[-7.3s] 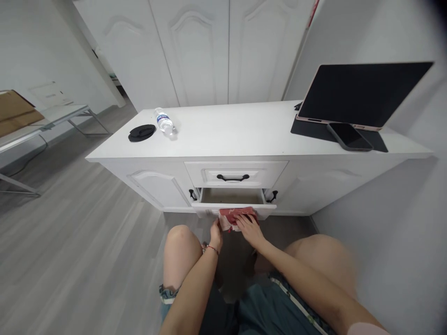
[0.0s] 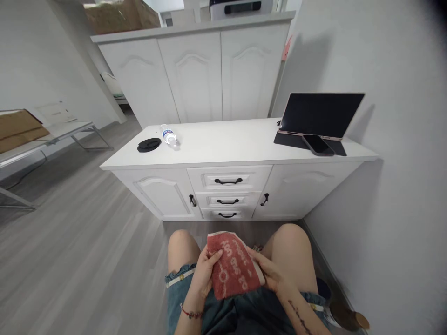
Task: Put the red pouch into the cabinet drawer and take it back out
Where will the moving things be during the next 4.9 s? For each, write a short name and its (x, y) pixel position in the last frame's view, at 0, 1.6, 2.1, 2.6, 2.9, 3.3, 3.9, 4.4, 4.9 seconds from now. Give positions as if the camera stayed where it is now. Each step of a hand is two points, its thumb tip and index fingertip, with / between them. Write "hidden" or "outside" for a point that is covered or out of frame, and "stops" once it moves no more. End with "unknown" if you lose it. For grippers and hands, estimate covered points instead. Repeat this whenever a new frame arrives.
red cloth pouch with white lettering: (233, 265) (257, 236) (273, 215) (295, 188) (268, 184) (219, 195) (212, 198) (214, 180) (229, 177)
white drawer with black handle: (228, 180) (229, 187) (230, 204) (231, 217) (232, 223) stops
left hand: (223, 250)/(220, 245) (226, 187)/(224, 190) (225, 205)/(224, 207) (225, 219)/(225, 221) (225, 224)/(225, 227) stops
right hand: (245, 249)/(239, 256) (263, 229)/(247, 229) unknown

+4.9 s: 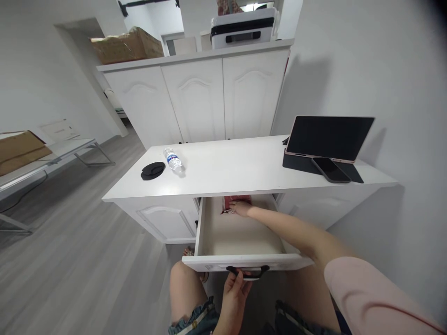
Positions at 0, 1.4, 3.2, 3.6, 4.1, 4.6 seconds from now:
red cloth pouch with white lettering: (237, 202) hidden (242, 214) (236, 212) (213, 223) (223, 221)
white drawer with black handle: (247, 266) (247, 267) (245, 258) (243, 245) (245, 229) (243, 228)
left hand: (240, 272)/(240, 273) (240, 273)/(240, 274) (240, 262)/(240, 265) (238, 249)/(239, 253) (228, 237)/(231, 233) (236, 239)/(232, 234)

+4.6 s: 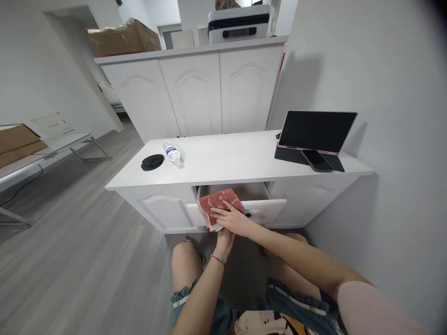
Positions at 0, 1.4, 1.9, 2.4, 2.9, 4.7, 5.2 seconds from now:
red cloth pouch with white lettering: (219, 207) (270, 216) (254, 225) (214, 229) (203, 219) hidden hidden
white drawer with black handle: (237, 213) (237, 216) (236, 215) (236, 215) (236, 215) (235, 208) (233, 198)
left hand: (231, 223)/(227, 218) (232, 218)/(231, 222) (234, 223)/(229, 223) (216, 238)/(214, 237) (208, 248)/(205, 247) (234, 210)/(229, 215) (233, 199)/(227, 205)
right hand: (219, 224)/(215, 229) (261, 224)/(259, 216) (251, 223)/(248, 214) (218, 223)/(213, 224) (214, 215)/(209, 211) unknown

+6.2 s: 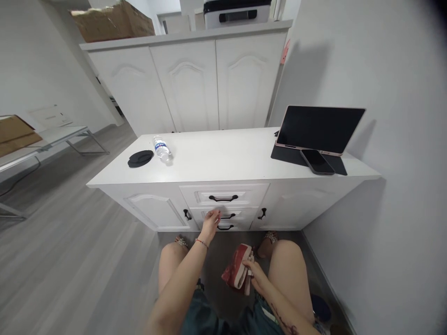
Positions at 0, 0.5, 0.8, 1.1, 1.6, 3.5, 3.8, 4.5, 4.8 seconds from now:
red cloth pouch with white lettering: (238, 268) (241, 269) (243, 270) (241, 268) (248, 256) (213, 231) (212, 226) (218, 213) (229, 213)
white drawer with black handle: (225, 215) (225, 215) (225, 217) (225, 223) (226, 238) hidden (226, 259) stops
left hand: (220, 210)/(216, 212) (223, 215)/(219, 217) (223, 215)/(219, 218) (224, 223)/(219, 226) (223, 237)/(220, 241) unknown

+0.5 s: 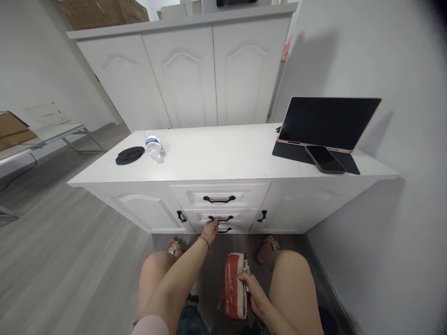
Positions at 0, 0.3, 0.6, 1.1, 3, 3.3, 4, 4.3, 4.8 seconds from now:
red cloth pouch with white lettering: (237, 280) (239, 281) (236, 279) (244, 266) (208, 236) (207, 229) (213, 215) (226, 215) (235, 216)
white drawer with black handle: (221, 218) (221, 219) (220, 227) (218, 246) hidden (215, 265) (214, 264) (215, 265) (215, 268)
left hand: (219, 218)/(214, 220) (219, 218)/(214, 221) (219, 227)/(214, 230) (218, 243)/(214, 247) unknown

